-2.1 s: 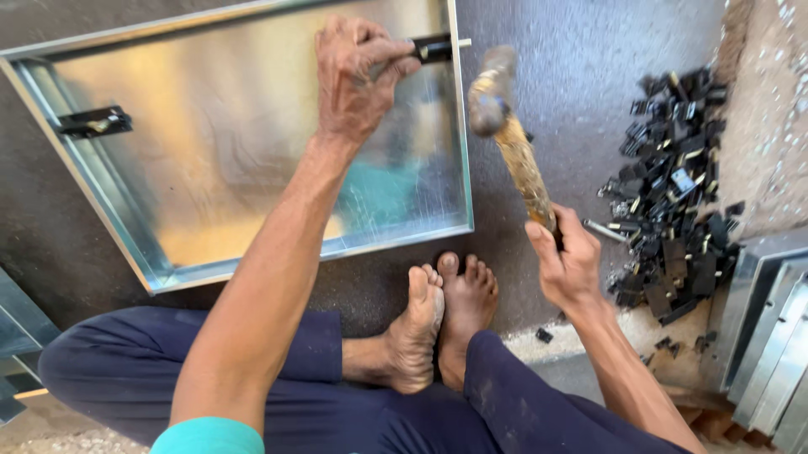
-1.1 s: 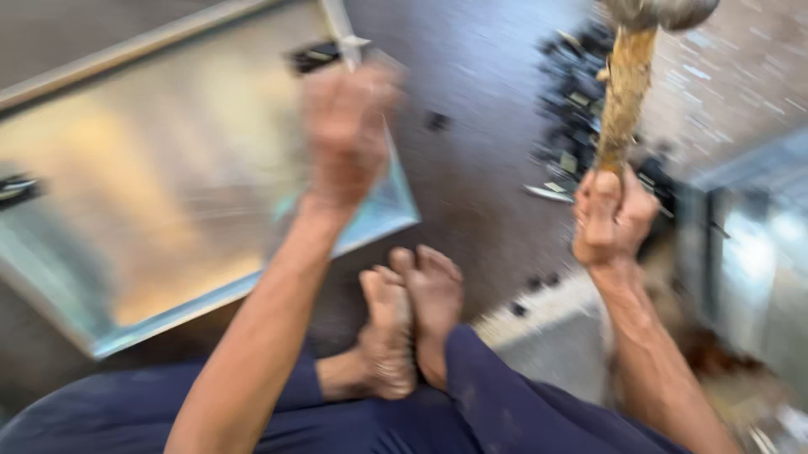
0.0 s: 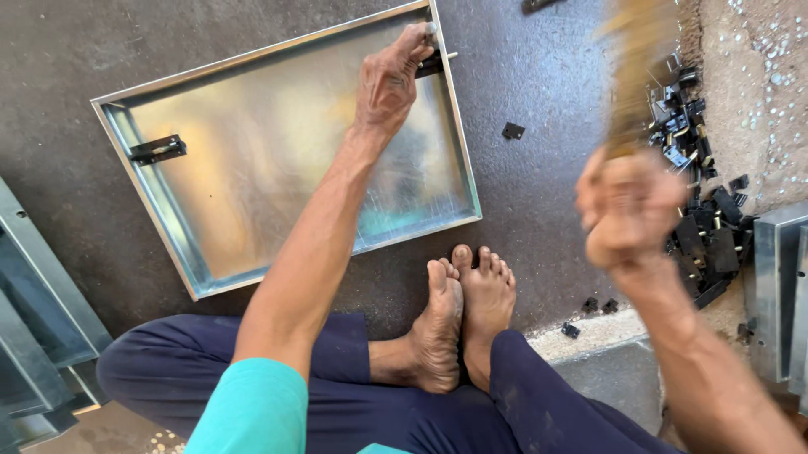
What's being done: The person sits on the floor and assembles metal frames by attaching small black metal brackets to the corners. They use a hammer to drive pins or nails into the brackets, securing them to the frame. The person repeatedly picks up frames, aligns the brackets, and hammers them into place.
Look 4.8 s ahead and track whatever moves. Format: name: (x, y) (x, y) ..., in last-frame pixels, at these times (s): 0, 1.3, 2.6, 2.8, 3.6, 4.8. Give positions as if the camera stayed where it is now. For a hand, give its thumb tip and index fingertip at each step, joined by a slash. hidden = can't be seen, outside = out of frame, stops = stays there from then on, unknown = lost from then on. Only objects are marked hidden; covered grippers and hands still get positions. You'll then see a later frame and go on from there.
wooden-handled hammer: (635, 69) (584, 147) (509, 94) (609, 74) (625, 94) (590, 100)
thin steel punch rod: (427, 35) (517, 110) stops
thick dark cylindrical punch: hidden outside (441, 20) (482, 82) (611, 197) (611, 197)
black latch bracket with pin: (429, 63) (429, 63) (429, 63) (429, 63) (455, 61) hidden
left hand: (427, 43)/(429, 17) outside (421, 28)/(431, 8) (449, 72)/(437, 38) (419, 78)/(402, 75) (306, 184)/(281, 205)
right hand: (620, 178)/(593, 200) (590, 217)/(581, 248) (538, 172)/(540, 183) (607, 137)/(625, 153) (640, 189)/(644, 184) (449, 133)/(440, 113)

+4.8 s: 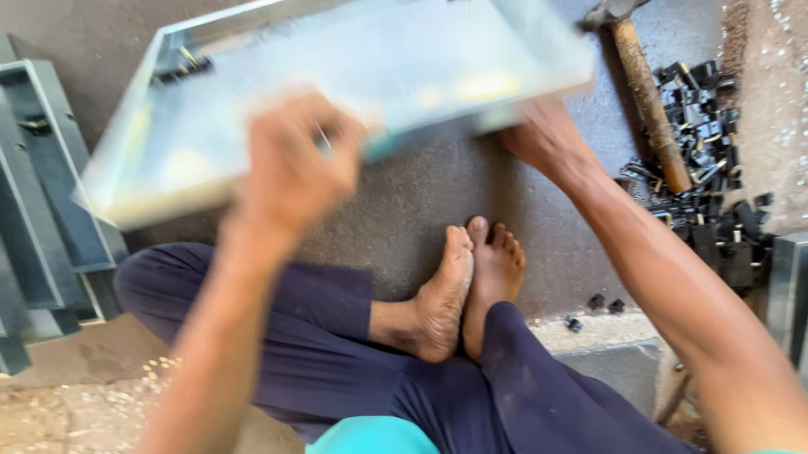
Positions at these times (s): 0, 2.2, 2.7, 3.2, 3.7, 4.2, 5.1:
wooden-handled hammer: (644, 88) (524, 113) (525, 106) (563, 152) (600, 104) (541, 138) (541, 138)
shiny rectangular metal frame: (341, 95) hidden (365, 122) (375, 120) (366, 115) (316, 171) outside
right hand: (495, 110)/(490, 89) (535, 164)/(545, 187) (543, 154)/(543, 183) (566, 207)/(565, 219) (586, 161)/(602, 149) (425, 271)/(418, 255) (125, 165)/(111, 140)

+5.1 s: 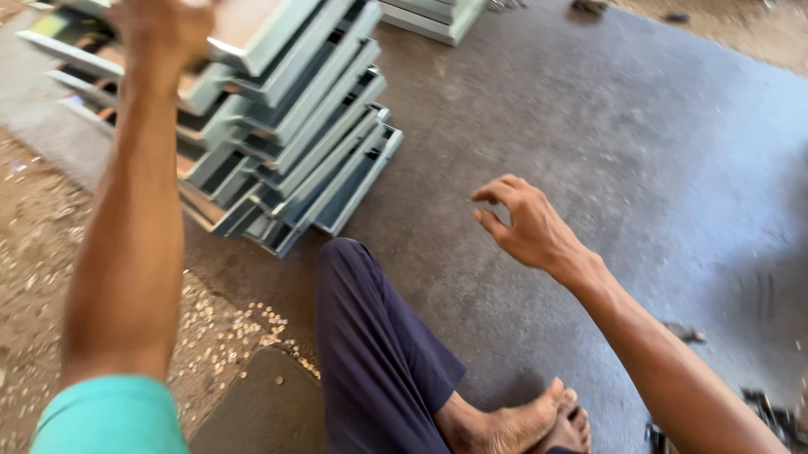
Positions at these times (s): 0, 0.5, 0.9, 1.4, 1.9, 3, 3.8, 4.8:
shiny rectangular metal frame: hidden outside outside outside (676, 318) (539, 233) stops
black latch bracket with pin: hidden hidden hidden hidden hidden outside (528, 277) (555, 267)
left hand: (222, 25)/outside (598, 327)/(609, 317) outside outside (573, 276)/(572, 263) (600, 422)/(628, 392) (533, 291)/(548, 263) (563, 265)/(568, 258)
right hand: (474, 215)/(472, 197) outside outside outside outside outside outside (616, 288)/(622, 289)

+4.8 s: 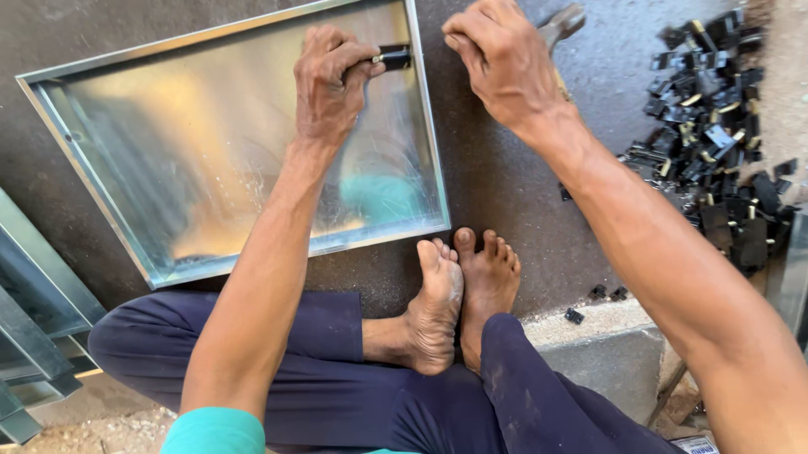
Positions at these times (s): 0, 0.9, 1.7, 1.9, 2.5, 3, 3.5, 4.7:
wooden-handled hammer: (558, 73) (558, 73) (531, 99) (527, 82) (620, 79) (759, 145) (548, 142) (756, 122)
thin steel punch rod: (608, 170) (608, 170) (608, 170) (608, 170) (608, 170) (648, 154) outside (575, 195)
thick dark cylindrical punch: (631, 182) (631, 182) (631, 182) (631, 182) (631, 182) (631, 182) (631, 182) (623, 167)
black latch bracket with pin: (390, 57) (400, 23) (414, 31) (414, 32) (409, 40) (444, 29) stops
left hand: (379, 63)/(373, 51) (401, 47)/(388, 26) (411, 44)/(400, 34) (413, 43)/(399, 41) (411, 54)/(408, 31) (630, 151)/(643, 138) outside (623, 141)/(593, 145)
right hand: (453, 38)/(458, 34) (429, 41)/(446, 42) (537, 163)/(537, 170) (518, 148)/(527, 160) (604, 168)/(593, 184) (721, 230)/(685, 254) (562, 210)/(551, 225) (738, 206)/(694, 238)

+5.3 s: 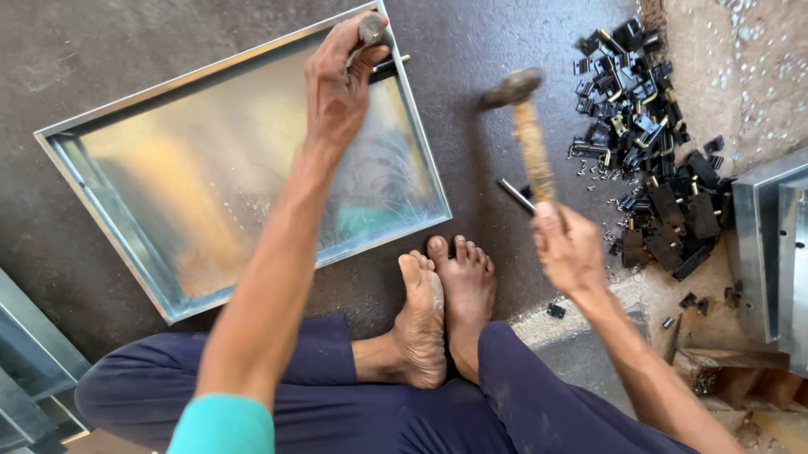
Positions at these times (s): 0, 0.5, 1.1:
wooden-handled hammer: (530, 149) (754, 82) (622, 89)
thick dark cylindrical punch: (371, 33) (392, 48) (395, 39)
right hand: (543, 211)/(537, 232) (659, 144)/(625, 160) (536, 136)/(531, 171)

